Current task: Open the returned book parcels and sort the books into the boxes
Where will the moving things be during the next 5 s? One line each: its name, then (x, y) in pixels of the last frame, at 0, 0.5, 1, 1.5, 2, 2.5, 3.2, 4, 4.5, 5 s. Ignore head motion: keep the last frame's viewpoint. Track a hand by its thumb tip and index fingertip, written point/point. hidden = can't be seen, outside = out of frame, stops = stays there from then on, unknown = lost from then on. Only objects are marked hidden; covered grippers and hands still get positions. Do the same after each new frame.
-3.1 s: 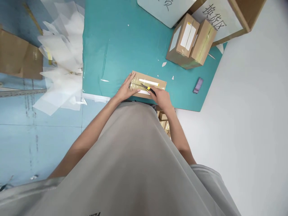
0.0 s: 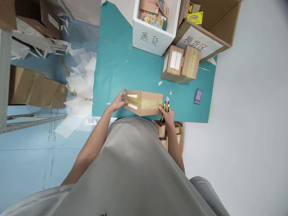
taped cardboard parcel box: (144, 103) (152, 102) (154, 102) (154, 102) (154, 102) (152, 102) (151, 102) (141, 101) (134, 99) (148, 102)
yellow and black utility knife: (165, 110) (168, 105) (148, 107) (145, 107) (146, 117) (167, 113) (164, 108) (166, 117) (155, 111) (165, 113)
left hand: (129, 103)/(126, 89) (143, 95)/(144, 91) (146, 96)/(144, 93) (146, 96)/(144, 93) (144, 96)/(143, 93) (141, 98)/(143, 90) (158, 112)/(164, 106) (141, 109)/(148, 100) (127, 103)/(124, 95) (133, 104)/(131, 99)
right hand: (160, 107)/(161, 107) (165, 105)/(168, 102) (148, 110)/(150, 102) (146, 111)/(148, 103) (148, 120)/(149, 112) (166, 111)/(167, 108) (164, 111)/(166, 103) (165, 112)/(163, 111) (154, 103)/(152, 106) (164, 108)/(162, 111)

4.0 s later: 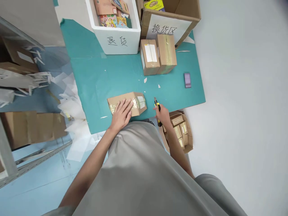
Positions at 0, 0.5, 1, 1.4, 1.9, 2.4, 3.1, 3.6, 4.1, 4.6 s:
taped cardboard parcel box: (128, 104) (121, 106) (136, 103) (137, 106) (136, 109) (136, 108) (134, 106) (134, 103) (135, 107) (131, 106)
yellow and black utility knife: (158, 112) (146, 109) (156, 108) (155, 109) (155, 112) (159, 98) stops
left hand: (131, 112)/(134, 102) (114, 112)/(109, 105) (123, 110)/(120, 106) (125, 109)/(124, 114) (124, 111)/(121, 117) (124, 110)/(122, 116) (120, 104)/(121, 108) (123, 109)/(116, 105) (132, 111)/(137, 108) (125, 113)/(123, 98)
right hand: (156, 107)/(155, 107) (143, 102)/(143, 106) (154, 104)/(154, 107) (154, 102)/(154, 105) (155, 106)/(154, 109) (160, 96)/(160, 98) (147, 103)/(150, 106) (144, 103)/(147, 96) (141, 104)/(139, 98) (139, 108)/(136, 103)

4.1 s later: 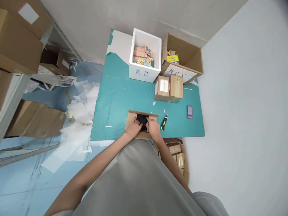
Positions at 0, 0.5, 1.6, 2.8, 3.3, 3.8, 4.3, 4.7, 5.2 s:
taped cardboard parcel box: (142, 124) (141, 122) (146, 124) (139, 139) stops
black 365 book: (142, 122) (142, 122) (144, 122) (150, 126) (154, 130) (140, 117) (139, 116) (148, 113) (149, 110)
white foam wrapping sheet: hidden hidden hidden (141, 118) (149, 119) (138, 112) (100, 95) (24, 129) outside
left hand: (138, 127)/(143, 125) (132, 127)/(135, 114) unknown
right hand: (148, 123)/(147, 117) (145, 126)/(143, 120) (153, 127)/(153, 120) (152, 127)/(153, 125) (159, 140)/(155, 139) (152, 132)/(149, 122) (150, 128)/(148, 122) (157, 127)/(155, 123) (156, 123)/(155, 123)

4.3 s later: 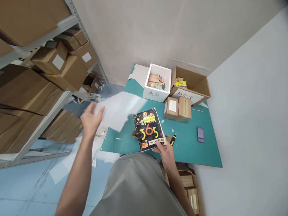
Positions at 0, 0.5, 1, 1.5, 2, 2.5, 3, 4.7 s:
black 365 book: (149, 129) (156, 127) (157, 125) (153, 118) (160, 109) (164, 117) (159, 114) (164, 126)
white foam wrapping sheet: (119, 110) (61, 131) (53, 152) hidden hidden hidden hidden hidden
small white foam scrap: hidden (174, 138) (174, 134) (159, 127) (169, 131) (181, 136) (176, 131) (81, 111)
left hand: (102, 107)/(96, 104) (89, 119)/(85, 117) (140, 119)/(156, 121) (155, 99)/(160, 100) (154, 104)/(151, 99) (155, 107)/(156, 102) (155, 109)/(156, 107) (101, 106)/(95, 110)
right hand: (158, 142)/(156, 137) (164, 141)/(162, 139) (163, 138)/(162, 138) (162, 130)/(163, 125) (149, 133)/(162, 118) (175, 132)/(169, 125) (176, 131)/(174, 128) (171, 133)/(169, 127)

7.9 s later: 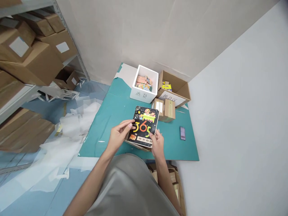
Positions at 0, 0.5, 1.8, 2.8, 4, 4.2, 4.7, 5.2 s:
black 365 book: (144, 127) (145, 125) (141, 128) (142, 130) (140, 128) (141, 125) (147, 128) (146, 134)
left hand: (133, 124)/(135, 122) (137, 129)/(139, 128) (136, 128)/(136, 125) (136, 127)/(135, 123) (132, 123)/(131, 122) (129, 119)/(131, 121) (155, 140)/(160, 136) (145, 137)/(148, 128)
right hand: (149, 133)/(148, 129) (151, 131)/(149, 125) (153, 130)/(153, 126) (154, 130)/(150, 126) (149, 131)/(148, 134) (153, 130)/(147, 133) unknown

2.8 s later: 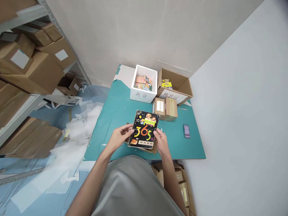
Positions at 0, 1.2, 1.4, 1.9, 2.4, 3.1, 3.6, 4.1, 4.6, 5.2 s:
taped cardboard parcel box: (143, 145) (143, 145) (143, 145) (143, 145) (143, 145) (143, 145) (143, 145) (137, 133) (134, 127) (135, 128)
black 365 book: (144, 130) (142, 129) (143, 126) (149, 128) (149, 135) (158, 107) (167, 84) stops
left hand: (135, 130)/(134, 126) (131, 126)/(130, 125) (127, 123)/(130, 124) (155, 142)/(160, 137) (145, 139)/(148, 130) (157, 108)/(154, 101) (130, 109)/(129, 106) unknown
right hand: (154, 131)/(150, 127) (149, 133)/(149, 136) (153, 132)/(147, 135) unknown

